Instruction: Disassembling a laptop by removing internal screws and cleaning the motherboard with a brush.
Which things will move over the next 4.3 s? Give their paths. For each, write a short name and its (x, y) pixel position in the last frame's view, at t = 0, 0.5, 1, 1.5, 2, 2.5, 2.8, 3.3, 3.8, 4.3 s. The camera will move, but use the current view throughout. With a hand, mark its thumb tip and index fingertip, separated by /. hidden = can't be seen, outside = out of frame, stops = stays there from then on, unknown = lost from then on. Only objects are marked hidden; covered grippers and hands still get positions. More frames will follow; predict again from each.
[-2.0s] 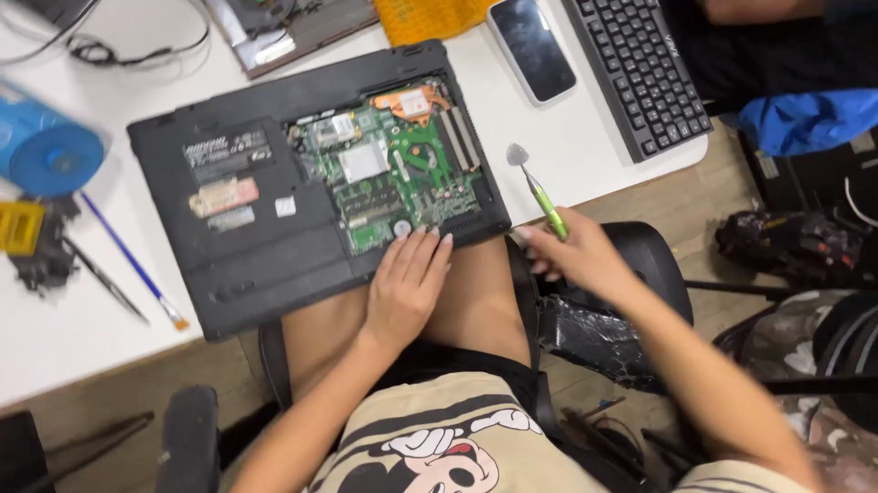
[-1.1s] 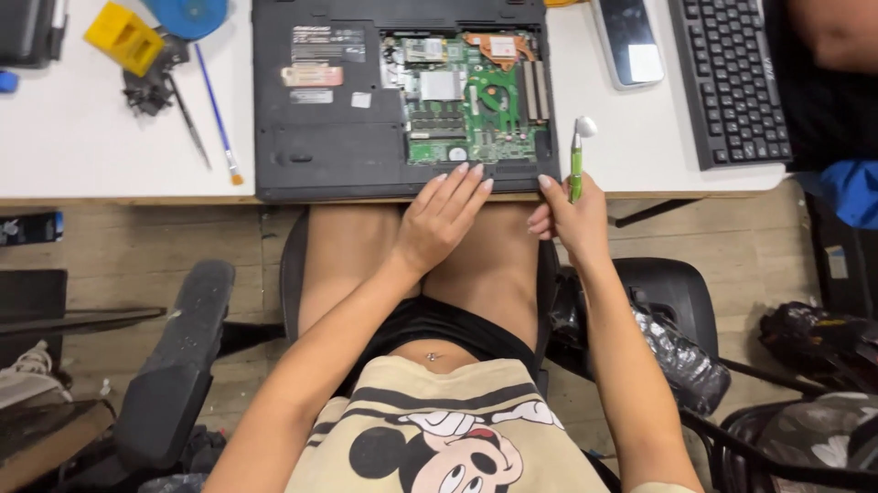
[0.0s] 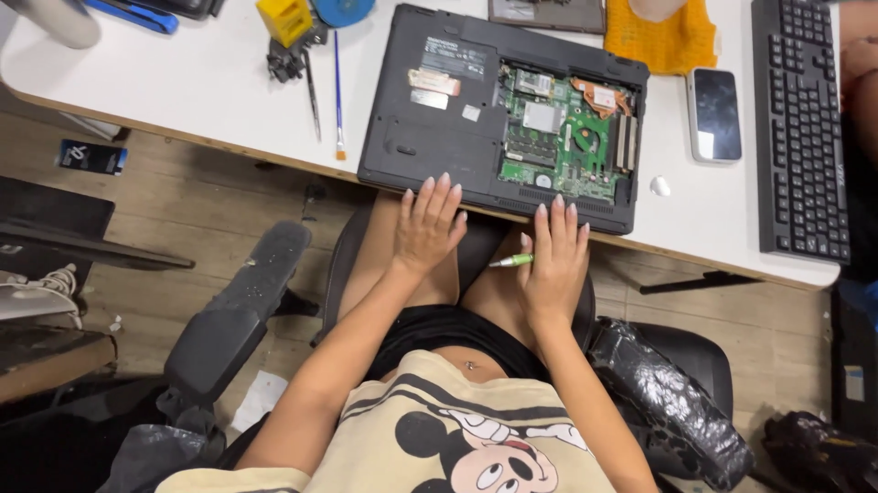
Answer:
green precision screwdriver: (513, 260) (517, 267) (488, 261) (494, 264) (580, 251) (614, 177) (619, 170) (630, 158) (621, 85) (604, 89)
left hand: (464, 214)/(461, 188) (458, 222)/(460, 190) (495, 227)/(512, 197) (489, 221)/(510, 203) (467, 197)/(474, 162) (434, 116)/(398, 83) (438, 116)/(397, 83) (448, 113)/(399, 79) (458, 27)/outside (474, 38)/(422, 4)
right hand: (527, 235)/(540, 207) (527, 236)/(540, 206) (497, 229)/(509, 199) (500, 228)/(512, 203) (594, 208)/(600, 191) (619, 162)/(620, 175) (628, 160)/(630, 154) (633, 155)/(641, 143) (617, 74)/(626, 89) (600, 80)/(615, 96)

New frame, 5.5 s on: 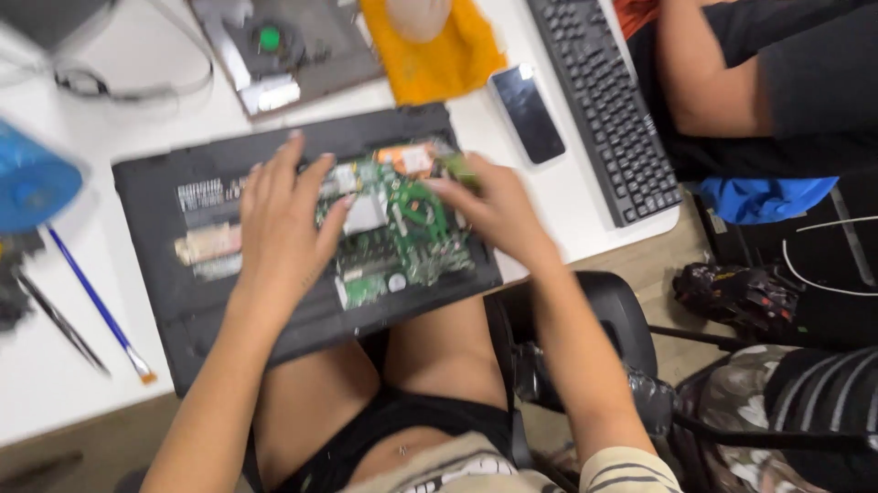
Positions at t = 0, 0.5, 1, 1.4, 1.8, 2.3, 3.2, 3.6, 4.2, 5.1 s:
black laptop with exposed motherboard: (313, 246) (290, 236) (291, 237) (291, 239) (289, 238) (291, 237) (294, 240) stops
green precision screwdriver: (457, 167) (568, 290) (528, 281) (520, 278) (514, 275) (493, 279) (499, 283) (501, 278) (498, 281) (493, 281)
left hand: (348, 203)/(329, 161) (473, 285)/(469, 268) (464, 265)/(465, 261) (459, 261)/(460, 263) (460, 262)/(456, 262) (445, 262)/(448, 272) (445, 264)/(449, 271) (445, 263)/(448, 270) (446, 259)/(445, 262) (450, 267)/(453, 267)
right hand: (424, 185)/(451, 186) (565, 297)/(573, 282) (520, 277)/(525, 274) (509, 272)/(515, 270) (497, 271)/(508, 266) (495, 285)/(523, 289) (526, 282)/(529, 283) (506, 286)/(544, 284) (512, 282)/(536, 284) (506, 291)/(515, 279)

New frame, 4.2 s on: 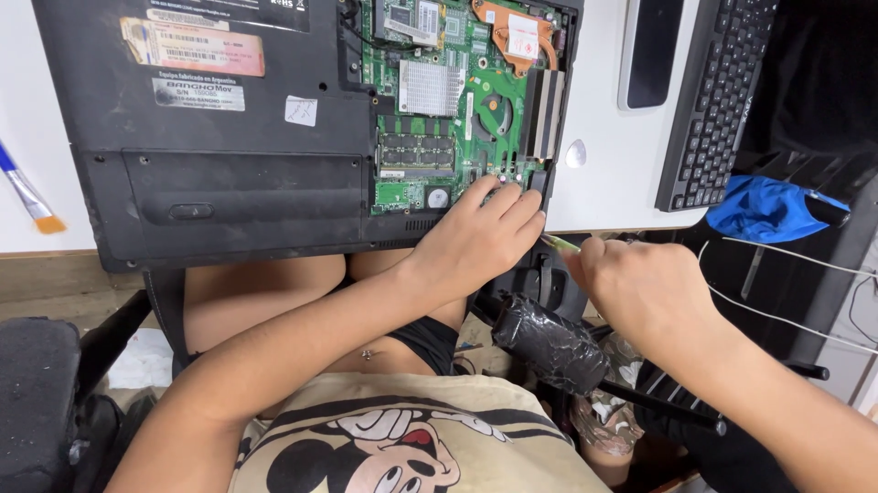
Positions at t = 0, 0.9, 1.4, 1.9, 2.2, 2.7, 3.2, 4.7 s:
black laptop with exposed motherboard: (322, 92) (324, 90) (324, 91) (324, 87) (325, 92) (336, 86) (326, 92) (360, 95)
green precision screwdriver: (564, 246) (566, 249) (572, 251) (555, 240) (558, 243) (551, 241) (556, 243) (627, 162)
left hand: (542, 213)/(531, 212) (528, 217)/(529, 218) (544, 215)/(532, 211) (543, 215)/(533, 211) (543, 215)/(529, 210) (543, 214)/(532, 212) (541, 214)/(535, 211) outside
right hand: (582, 256)/(608, 269) (574, 264)/(597, 260) (578, 263)/(597, 258) (587, 258)/(587, 260) (570, 256)/(585, 257) (592, 282)/(577, 261) (572, 260)/(571, 246) (627, 177)/(623, 161)

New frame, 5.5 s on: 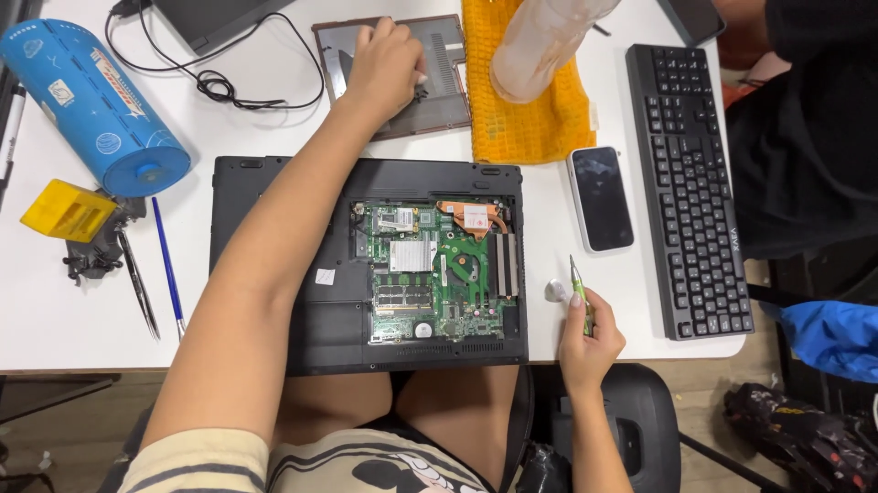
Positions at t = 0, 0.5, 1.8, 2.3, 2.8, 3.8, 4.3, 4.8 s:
green precision screwdriver: (580, 294) (581, 295) (403, 430) (410, 427) (405, 428) (367, 422) (357, 417) (367, 407)
tiny screw: hidden hidden (365, 408) (368, 401) (377, 393) hidden hidden hidden
right hand: (580, 301)/(578, 292) (584, 309)/(582, 301) (399, 441)/(406, 421) (405, 426)/(409, 417) (399, 429)/(405, 422) (360, 431)/(358, 415) (349, 423)/(348, 407) (354, 410)/(352, 395)

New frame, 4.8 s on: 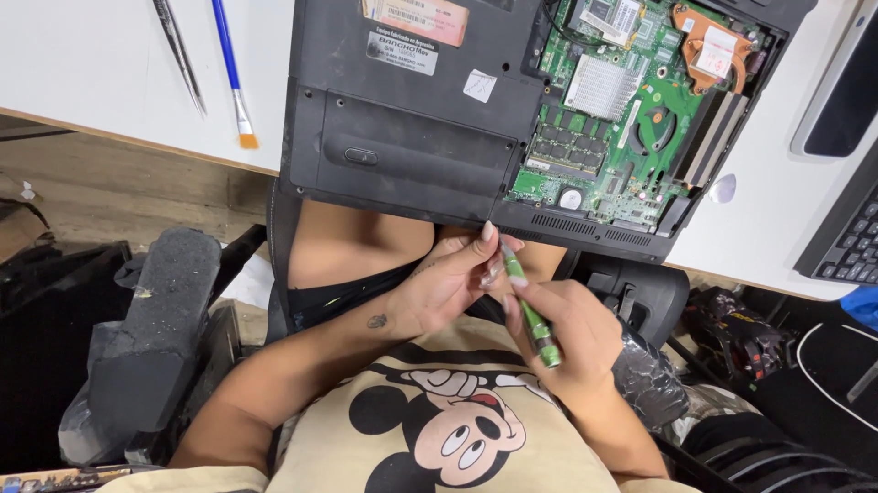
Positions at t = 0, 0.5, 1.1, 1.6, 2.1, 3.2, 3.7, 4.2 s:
green precision screwdriver: (527, 300) (561, 267) (564, 269) (552, 269) (572, 308) hidden hidden hidden
left hand: (494, 228)/(519, 245) (479, 264)/(482, 253) (494, 238)/(495, 235) (504, 239)/(502, 231) (513, 247)/(516, 237) unknown
right hand: (504, 297)/(509, 281) (531, 256)/(539, 239) (531, 253)/(540, 240) (508, 248)/(543, 247) (557, 288)/(535, 286) (576, 317)/(519, 262) outside outside

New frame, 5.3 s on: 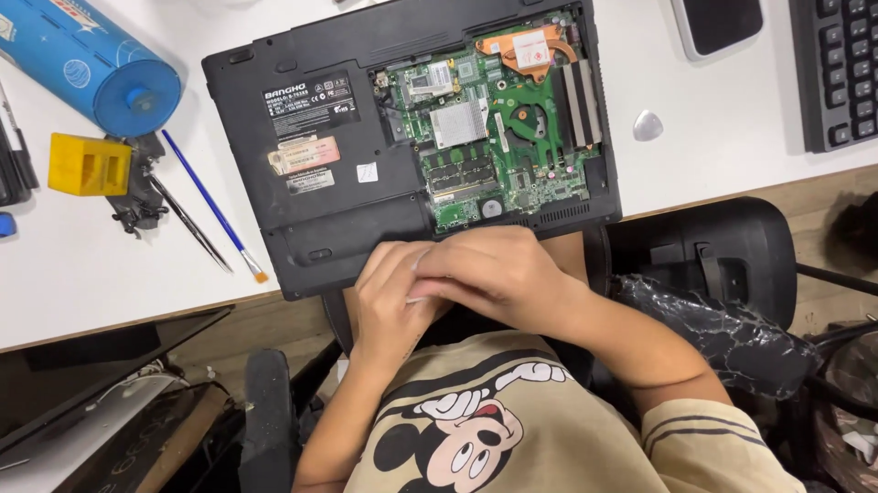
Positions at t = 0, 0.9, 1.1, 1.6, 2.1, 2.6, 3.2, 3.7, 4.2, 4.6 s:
green precision screwdriver: hidden (447, 271) (447, 273) (425, 288) (435, 283) (443, 272) (439, 275) (430, 281) (430, 289) (429, 295)
left hand: (443, 257)/(445, 256) (448, 273)/(443, 254) (440, 259)/(440, 259) (434, 264)/(444, 270) (444, 270)/(436, 263) (446, 272)/(444, 253) (436, 264)/(445, 261) (420, 259)/(444, 269) (415, 255)/(428, 261) (432, 270)/(438, 263)
right hand: (417, 287)/(409, 277) (425, 287)/(437, 267) (423, 298)/(393, 273) (424, 299)/(408, 285) (418, 289)/(420, 280) (423, 287)/(423, 272) (432, 287)/(413, 281) (437, 277)/(407, 279) (425, 280)/(390, 283) (428, 300)/(415, 299)

